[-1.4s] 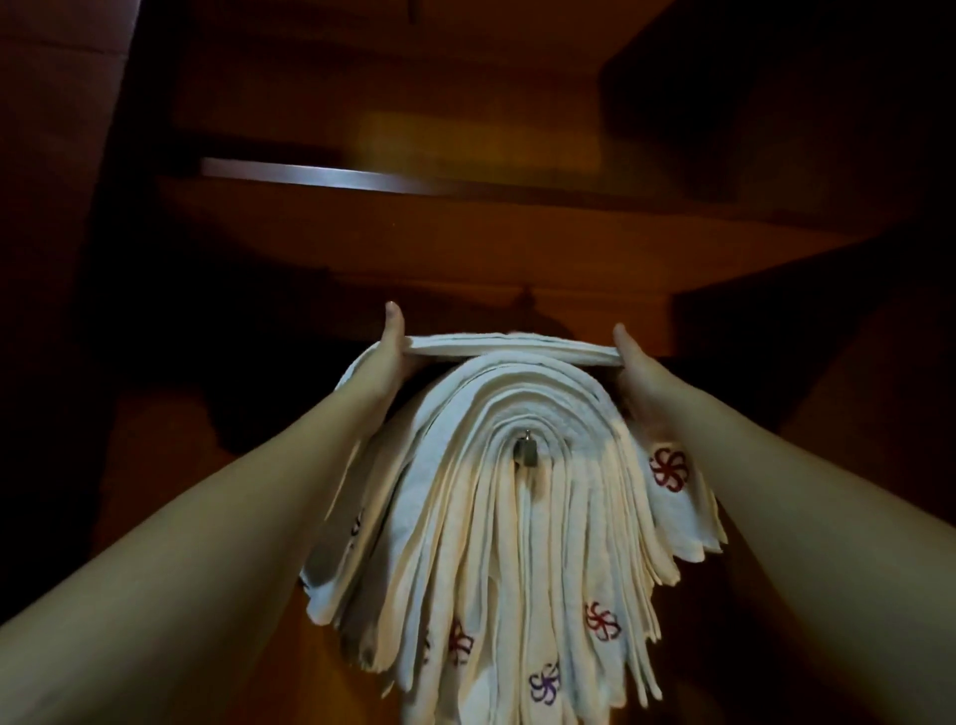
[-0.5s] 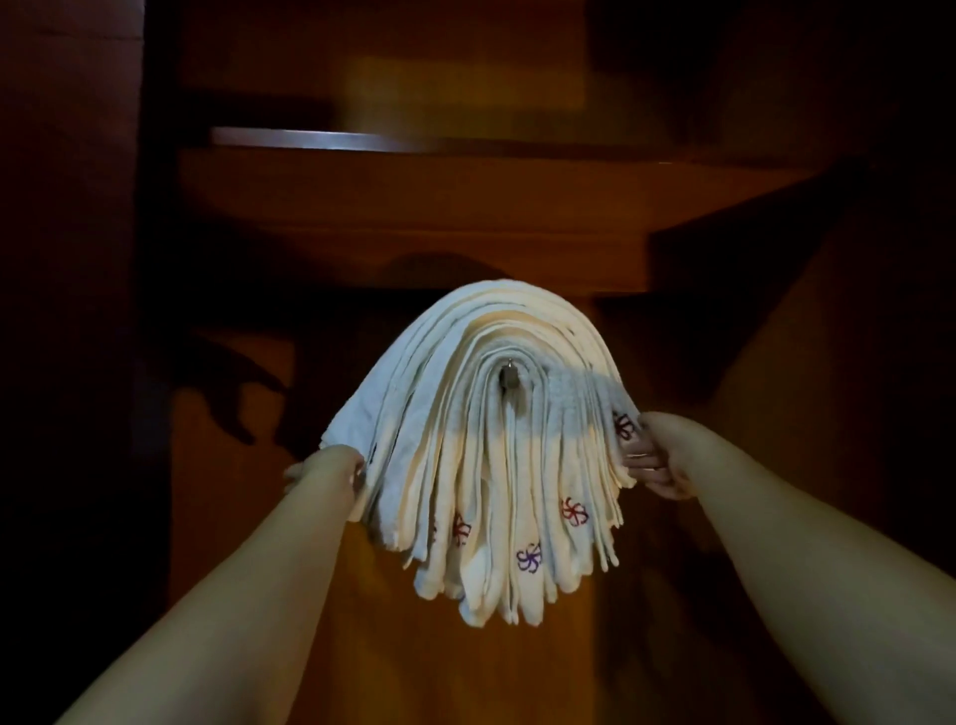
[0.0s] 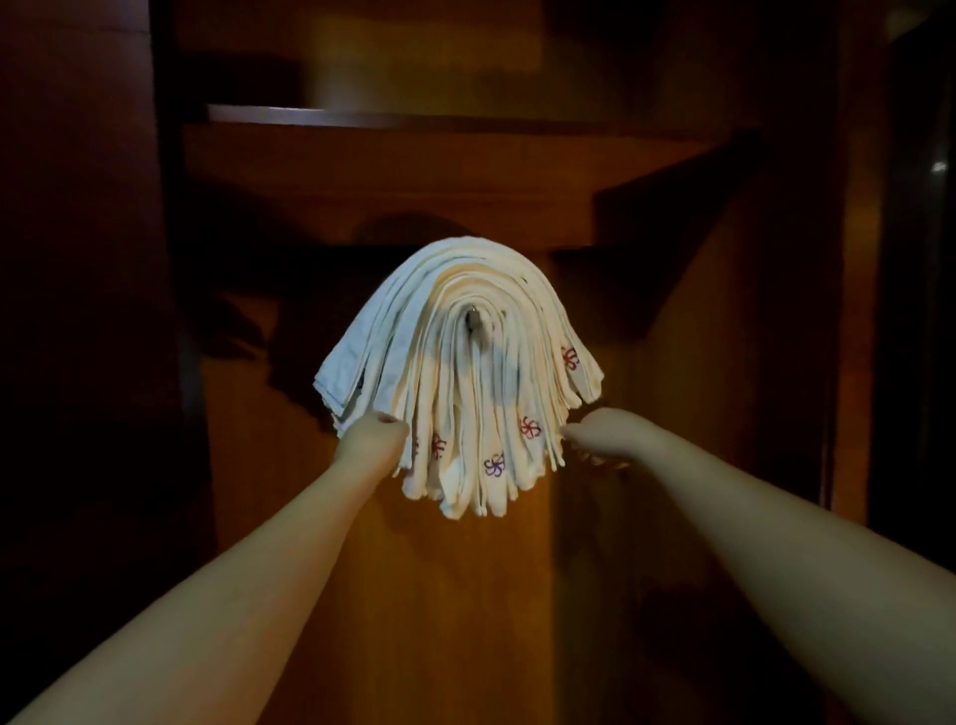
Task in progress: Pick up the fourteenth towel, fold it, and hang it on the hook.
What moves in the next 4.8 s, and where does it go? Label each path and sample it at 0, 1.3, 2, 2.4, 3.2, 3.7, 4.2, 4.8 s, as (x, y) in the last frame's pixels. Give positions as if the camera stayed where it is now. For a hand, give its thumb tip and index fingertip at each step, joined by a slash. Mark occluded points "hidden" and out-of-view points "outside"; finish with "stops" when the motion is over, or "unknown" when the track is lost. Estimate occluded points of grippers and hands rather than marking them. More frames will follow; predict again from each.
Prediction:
left hand: (397, 430)/(400, 425) outside outside outside outside outside outside outside

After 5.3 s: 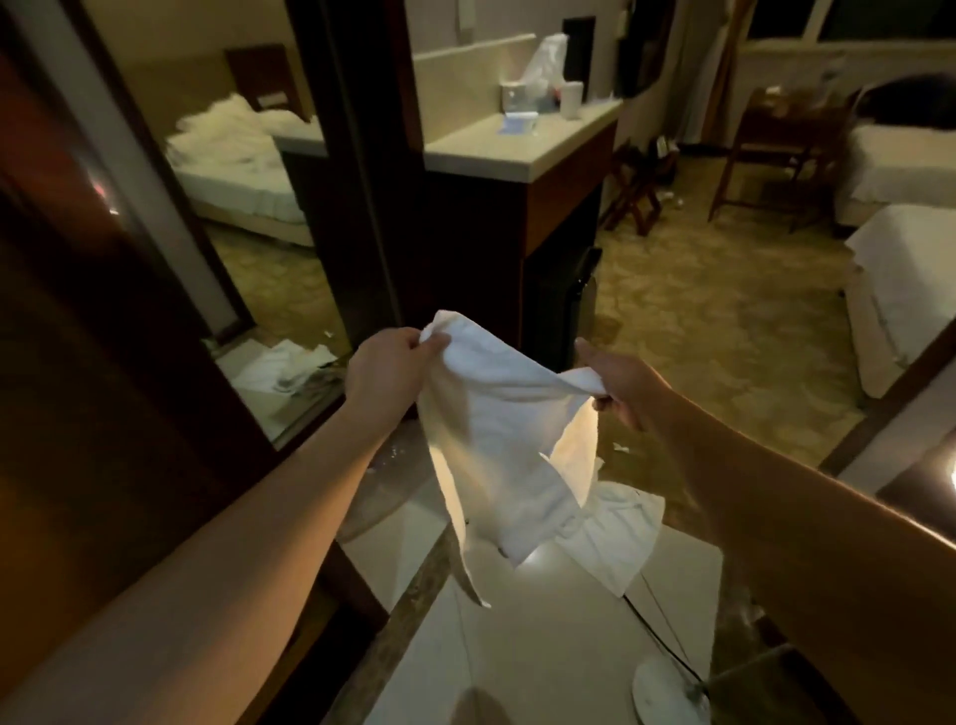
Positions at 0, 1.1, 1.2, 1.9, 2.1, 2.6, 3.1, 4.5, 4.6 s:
white towel with purple flower: (505, 437) outside outside outside outside hidden hidden hidden hidden
right hand: (573, 340)/(575, 371) outside outside outside outside unknown

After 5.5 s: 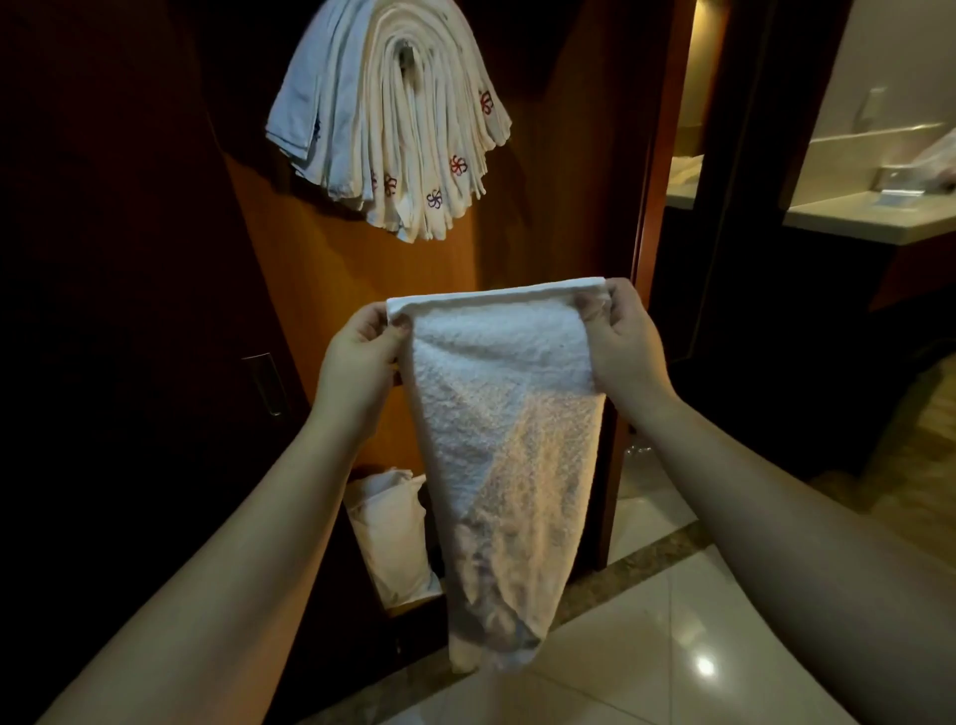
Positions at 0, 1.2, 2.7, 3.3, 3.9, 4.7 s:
white towel with purple flower: (503, 456) (519, 520) (528, 486) (517, 468) (509, 401) (521, 407)
left hand: (406, 310)/(422, 306) (460, 432)/(465, 420) (491, 341)/(479, 314) (492, 285)/(492, 276) (464, 203)/(454, 211) (437, 189)/(425, 200)
right hand: (574, 285)/(580, 305) (549, 407)/(528, 412) (517, 348)/(503, 340) (513, 378)/(516, 353) (516, 395)/(506, 388) (551, 459)/(537, 457)

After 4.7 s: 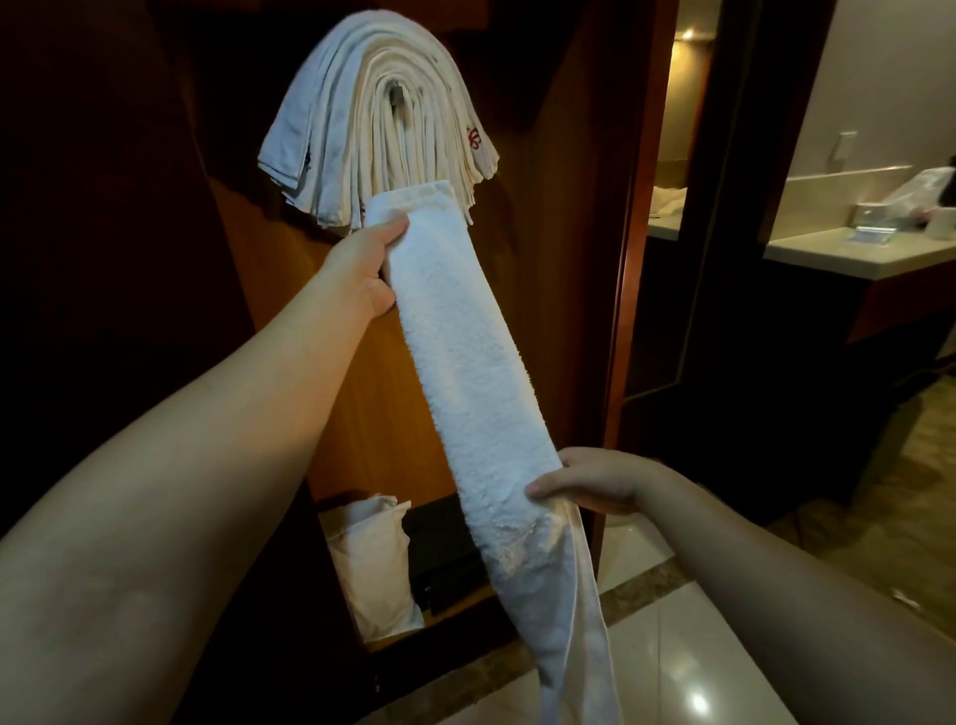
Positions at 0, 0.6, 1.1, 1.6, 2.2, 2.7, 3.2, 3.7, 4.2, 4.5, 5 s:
white towel with purple flower: (496, 441) (517, 467) (527, 353) (517, 269) (575, 299) (580, 327) (567, 367) (558, 356) (560, 375) (555, 355) (570, 333)
left hand: (416, 226)/(405, 235) (403, 269)/(425, 290) (463, 414)/(491, 424) (493, 407)/(486, 392) (430, 468)/(424, 462) (450, 467)/(447, 454) (385, 410)/(409, 418) (380, 397)/(374, 372) (374, 436)/(373, 430) (359, 431)/(360, 417) (385, 397)/(405, 388)
right hand: (526, 495)/(513, 492) (528, 445)/(506, 455) (541, 295)/(517, 325) (492, 243)/(506, 299) (598, 247)/(586, 279) (644, 271)/(640, 290) (658, 305)/(644, 316) (668, 312)/(633, 314) (662, 328)/(628, 334) (658, 311)/(623, 312) (674, 291)/(639, 290)

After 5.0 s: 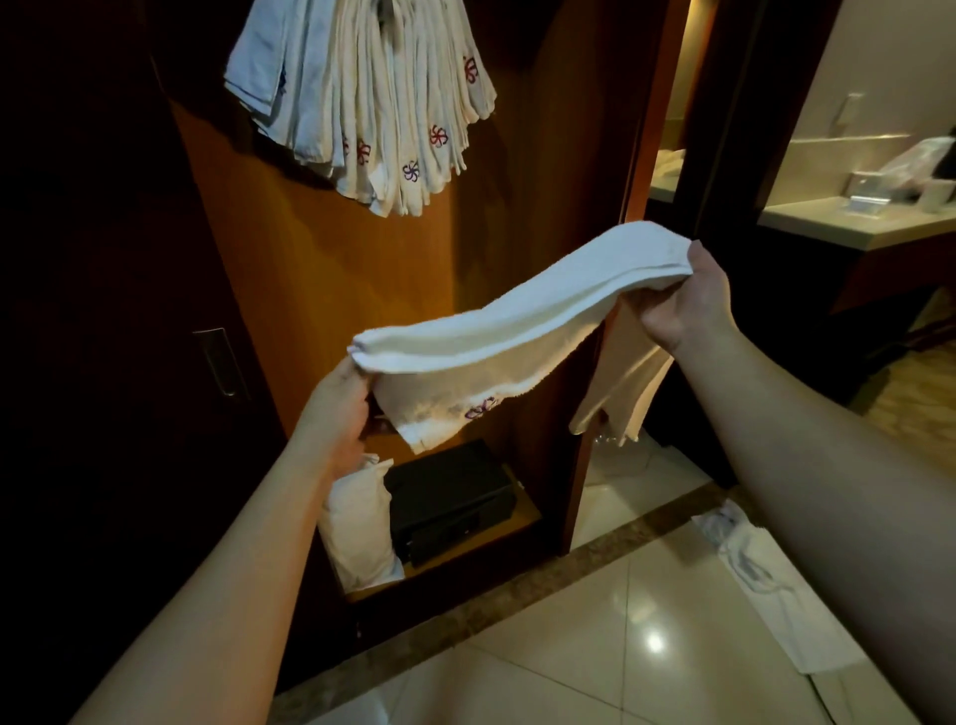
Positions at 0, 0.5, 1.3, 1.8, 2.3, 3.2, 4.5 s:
white towel with purple flower: (575, 287) (602, 294) (610, 214) (603, 156) (525, 99) outside outside
left hand: (373, 349)/(396, 340) (388, 334)/(401, 337) (490, 442)/(473, 413) (551, 256)/(590, 280) (434, 136)/(457, 141) outside outside
right hand: (687, 246)/(648, 245) (711, 261)/(682, 276) (635, 199)/(614, 215) (573, 148)/(554, 183) (539, 81)/(510, 130) outside outside

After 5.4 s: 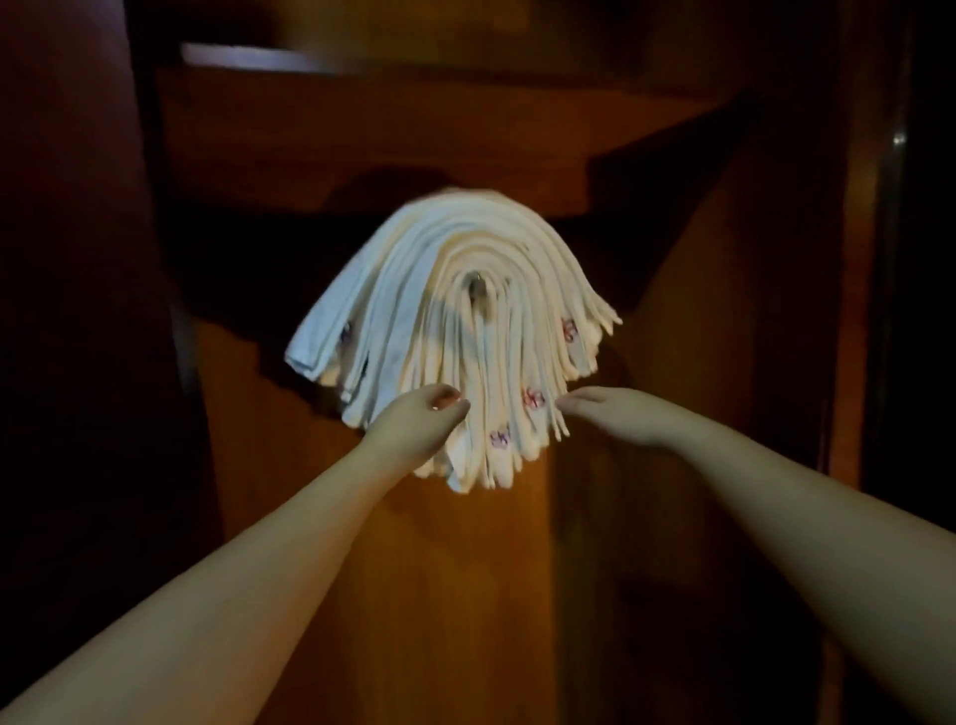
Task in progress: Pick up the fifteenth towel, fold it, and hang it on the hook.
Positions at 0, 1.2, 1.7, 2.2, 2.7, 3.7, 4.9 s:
left hand: (465, 397)/(457, 389) outside outside outside outside outside outside
right hand: (552, 395)/(550, 400) outside outside outside outside outside outside

